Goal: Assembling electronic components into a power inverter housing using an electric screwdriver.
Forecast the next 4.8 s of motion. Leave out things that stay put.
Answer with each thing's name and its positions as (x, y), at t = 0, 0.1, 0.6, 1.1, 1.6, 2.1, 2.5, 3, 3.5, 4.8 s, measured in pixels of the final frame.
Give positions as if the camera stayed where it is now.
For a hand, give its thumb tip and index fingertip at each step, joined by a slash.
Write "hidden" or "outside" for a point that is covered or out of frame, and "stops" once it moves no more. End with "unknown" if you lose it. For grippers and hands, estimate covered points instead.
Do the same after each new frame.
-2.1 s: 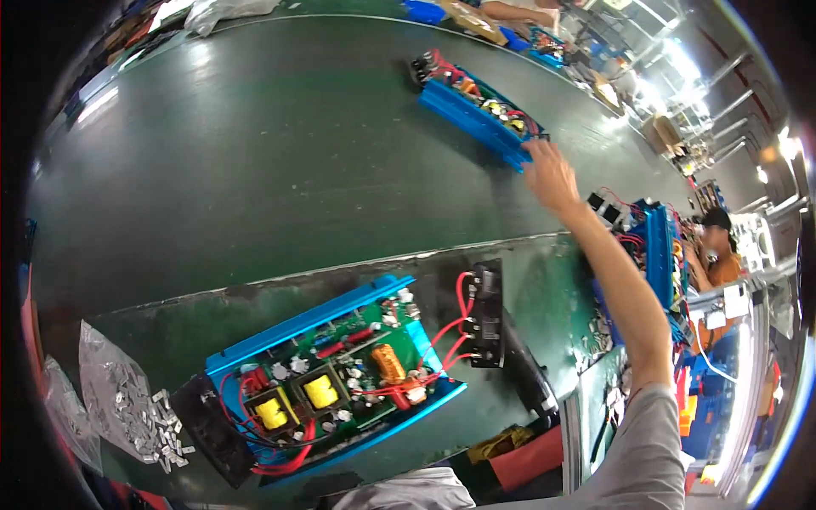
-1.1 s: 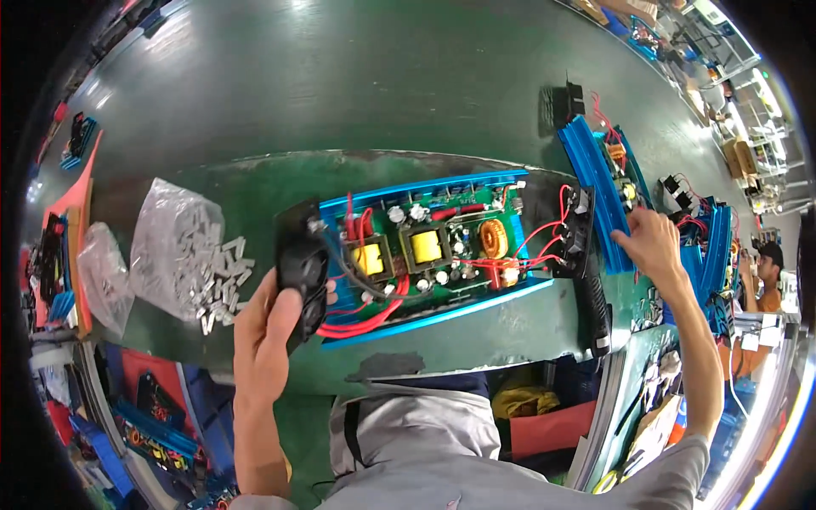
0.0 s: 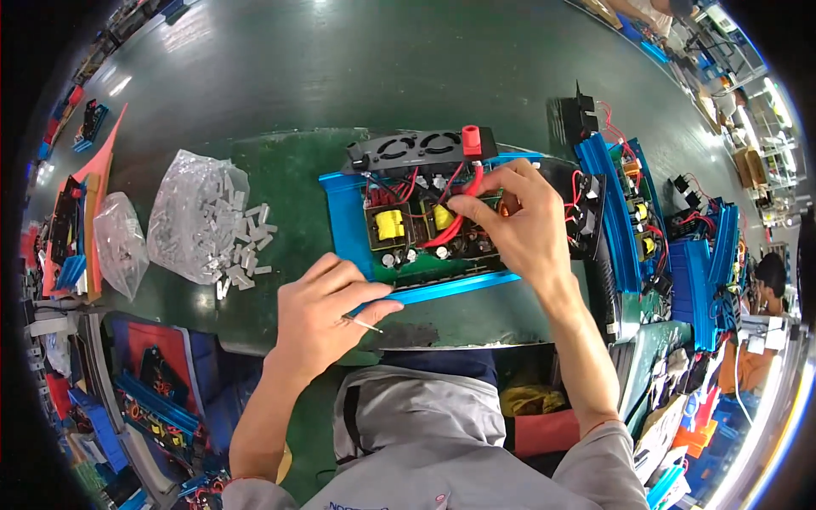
open blue inverter housing with circuit board: (440, 227) (448, 222) (477, 213) (467, 211) stops
black electric screwdriver: (604, 291) (604, 291) (604, 291) (600, 276) (575, 325) (461, 373) (462, 363) (472, 379) (473, 381) (449, 377)
metal tweezers: (363, 324) (364, 315) (369, 274) (340, 278) stops
black twin-fan end panel: (418, 150) (425, 146) (425, 189) (409, 186) stops
small metal clamp plate: hidden hidden hidden (261, 214) (391, 271) (480, 252) (480, 249) hidden hidden hidden
left hand: (391, 308)/(381, 290) (402, 302)/(393, 285) (369, 282)/(362, 267) (256, 229)/(254, 221) (376, 277)/(378, 259) (462, 254)/(476, 244) (463, 247)/(466, 245) (463, 260)/(464, 253) (468, 283)/(472, 264) (225, 260)/(224, 243)
right hand: (461, 200)/(482, 190) (466, 199)/(485, 191) (485, 238)/(494, 216) (603, 289)/(616, 274) (561, 372)/(587, 342) (471, 422)/(481, 387) (483, 405)/(479, 375) (522, 368)/(451, 407) (526, 372)/(456, 406) (484, 405)/(465, 387)

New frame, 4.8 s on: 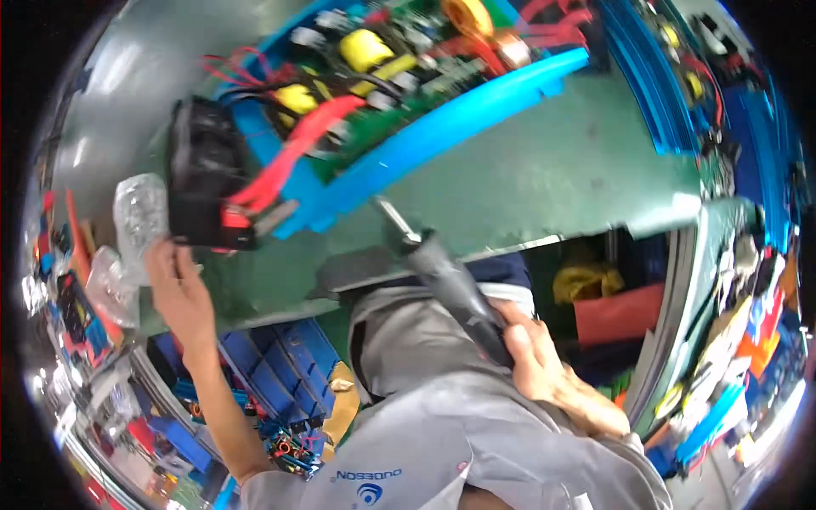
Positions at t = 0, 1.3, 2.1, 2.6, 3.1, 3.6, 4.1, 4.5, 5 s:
black electric screwdriver: (456, 293) (440, 307) (454, 311) (498, 289) (497, 290) (461, 279) stops
small metal clamp plate: hidden hidden hidden (186, 241) (200, 261) (219, 239) (251, 207) (293, 173) (353, 138)
left hand: (179, 252)/(173, 238) (310, 189)/(316, 182) (333, 262)/(351, 205) (186, 254)/(177, 240) (203, 273)/(191, 265) (189, 246)/(184, 239) (177, 276)/(173, 262) (271, 186)/(269, 172) (324, 145)/(325, 125)
right hand: (502, 329)/(479, 303) (488, 302)/(436, 330) (501, 310)/(439, 339) (538, 311)/(494, 307) (538, 307)/(492, 301) (509, 313)/(479, 292) (511, 306)/(478, 290) (517, 297)/(466, 293) (505, 310)/(470, 294)

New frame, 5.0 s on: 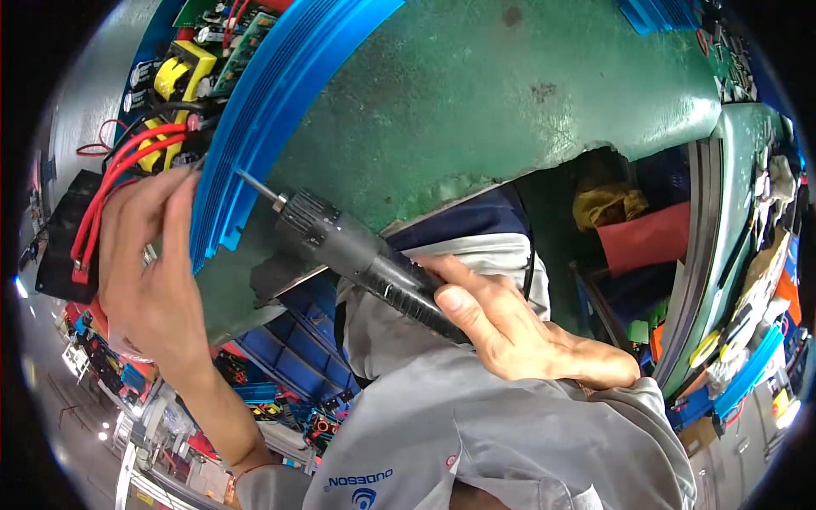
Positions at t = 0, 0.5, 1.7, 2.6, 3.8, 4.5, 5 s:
open blue inverter housing with circuit board: (229, 76) (229, 76) (229, 76) (246, 63) (287, 32) (292, 14) (292, 14)
black electric screwdriver: (370, 261) (355, 253) (413, 268) (617, 101) (649, 42) stops
metal tweezers: (188, 264) (188, 264) (188, 264) (188, 264) (188, 264) (199, 263) (140, 180)
black twin-fan end panel: (74, 236) (74, 236) (74, 236) (173, 200) hidden hidden hidden
left hand: (172, 190)/(167, 171) (172, 188)/(172, 171) (231, 250)/(215, 183) (179, 16)/(154, 84) (250, 100)/(363, 97) (218, 264)/(196, 256) (146, 320)/(140, 309)
right hand: (439, 290)/(414, 265) (427, 280)/(407, 255) (460, 263)/(415, 289) (595, 205)/(636, 130) unknown

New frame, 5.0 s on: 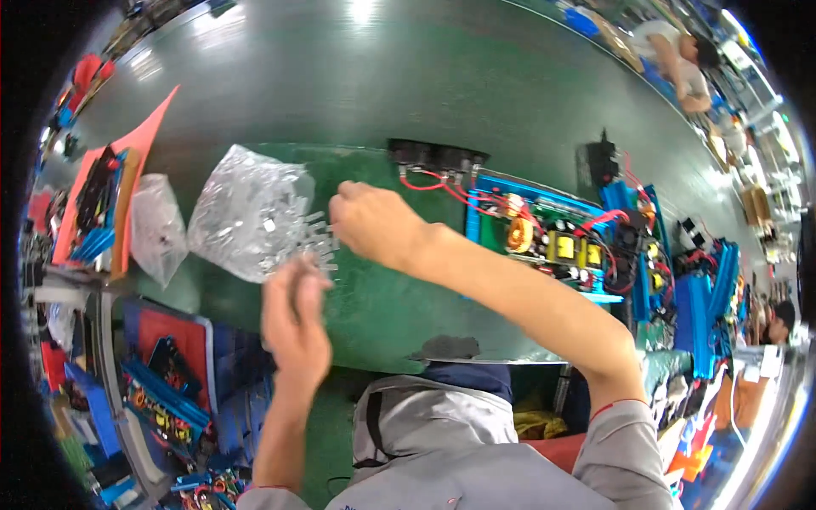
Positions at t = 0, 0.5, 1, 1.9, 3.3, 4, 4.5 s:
black electric screwdriver: (626, 329) (626, 329) (626, 329) (626, 329) (516, 372) (515, 395) (520, 384)
metal tweezers: (432, 207) (441, 141) (414, 189) (611, 308) (560, 275) (603, 314) (555, 293)
black socket end panel: (437, 158) (444, 160) (419, 193) (427, 201) stops
small metal clamp plate: hidden hidden hidden (556, 334) (552, 273) hidden hidden
left hand: (308, 275)/(307, 261) (424, 156)/(420, 138) (393, 184)/(375, 179) (537, 315)/(527, 300) (555, 269)/(554, 256) (543, 309)/(560, 303) (535, 285)/(545, 277)
right hand: (341, 226)/(344, 216) (336, 256)/(339, 235) (335, 268)/(330, 257) (561, 337)/(555, 326) (509, 425)/(515, 390) (543, 418)/(504, 415) (536, 417)/(524, 398)

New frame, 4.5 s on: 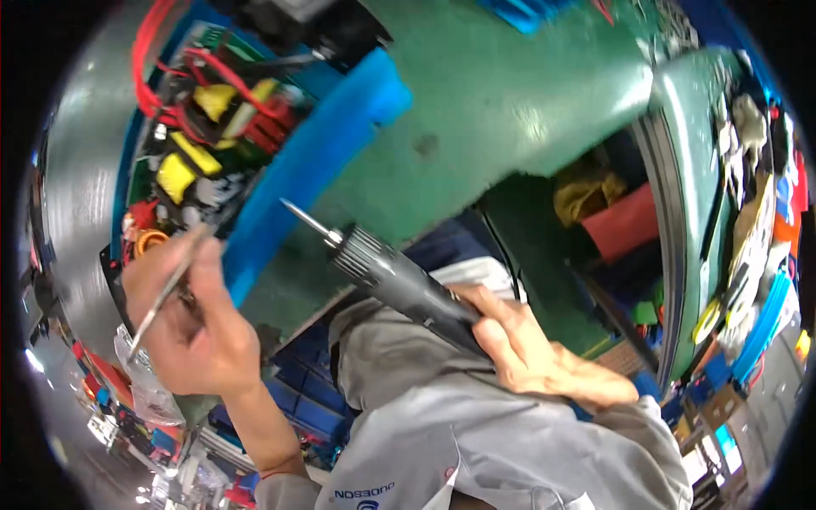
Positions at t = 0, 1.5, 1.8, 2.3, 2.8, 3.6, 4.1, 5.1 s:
black electric screwdriver: (408, 287) (394, 286) (413, 294) (457, 290) (456, 295) (454, 304) (460, 304) (466, 285)
metal tweezers: (166, 293) (172, 271) (178, 291) (240, 277) (241, 280) (322, 257) (325, 257) (342, 269)
small metal clamp plate: hidden (230, 204) (241, 198) (264, 186) (249, 191) hidden hidden hidden
left hand: (197, 243)/(178, 236) (193, 236)/(173, 225) (208, 245)/(187, 242) (249, 250)/(217, 249) (239, 271)/(207, 260) (292, 252)/(260, 221) (293, 256)/(267, 203) (288, 240)/(260, 213)
right hand: (468, 325)/(443, 289) (454, 334)/(439, 292) (470, 302)/(429, 317) (503, 274)/(439, 350) (517, 326)/(443, 346) (491, 273)/(443, 369) (509, 272)/(438, 358) (510, 263)/(433, 324)

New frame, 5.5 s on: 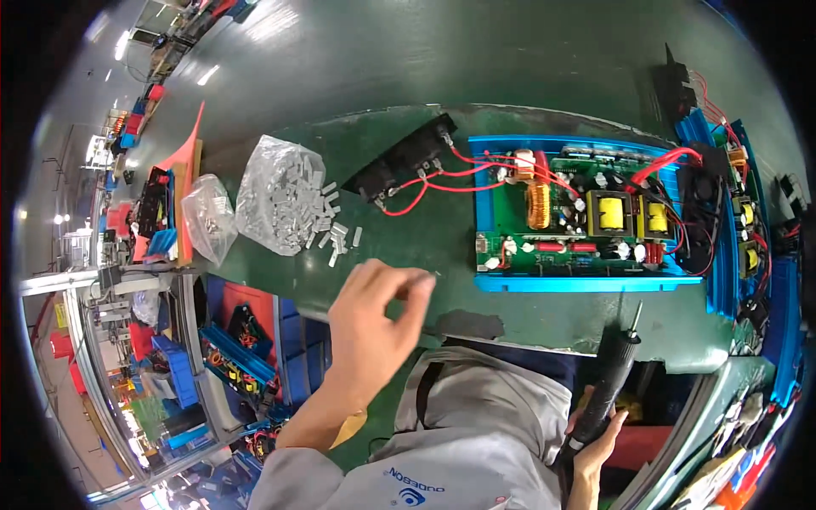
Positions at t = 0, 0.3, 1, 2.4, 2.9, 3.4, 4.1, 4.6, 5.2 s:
black electric screwdriver: (604, 389) (592, 380) (565, 367) (564, 383) (568, 383) (568, 391) (592, 387) (544, 370) (544, 366)
metal tweezers: (418, 278) (389, 261) stops
small metal clamp plate: hidden (348, 228) hidden (604, 263) (604, 263) hidden hidden hidden hidden
left hand: (431, 286)/(424, 270) (347, 242)/(334, 235) (535, 192)/(532, 164) (582, 265)/(585, 252) (580, 270)/(586, 257) (578, 280)/(599, 273) (418, 257)/(422, 233) (308, 233)/(308, 231) (548, 237)/(552, 223)
right hand: (625, 411)/(584, 389) (613, 407)/(576, 387) (585, 402)/(565, 378) (599, 395)/(539, 396) (607, 387)/(532, 402) (608, 396)/(533, 406) (616, 410)/(575, 392) (571, 408)/(544, 392) (569, 396)/(541, 377)

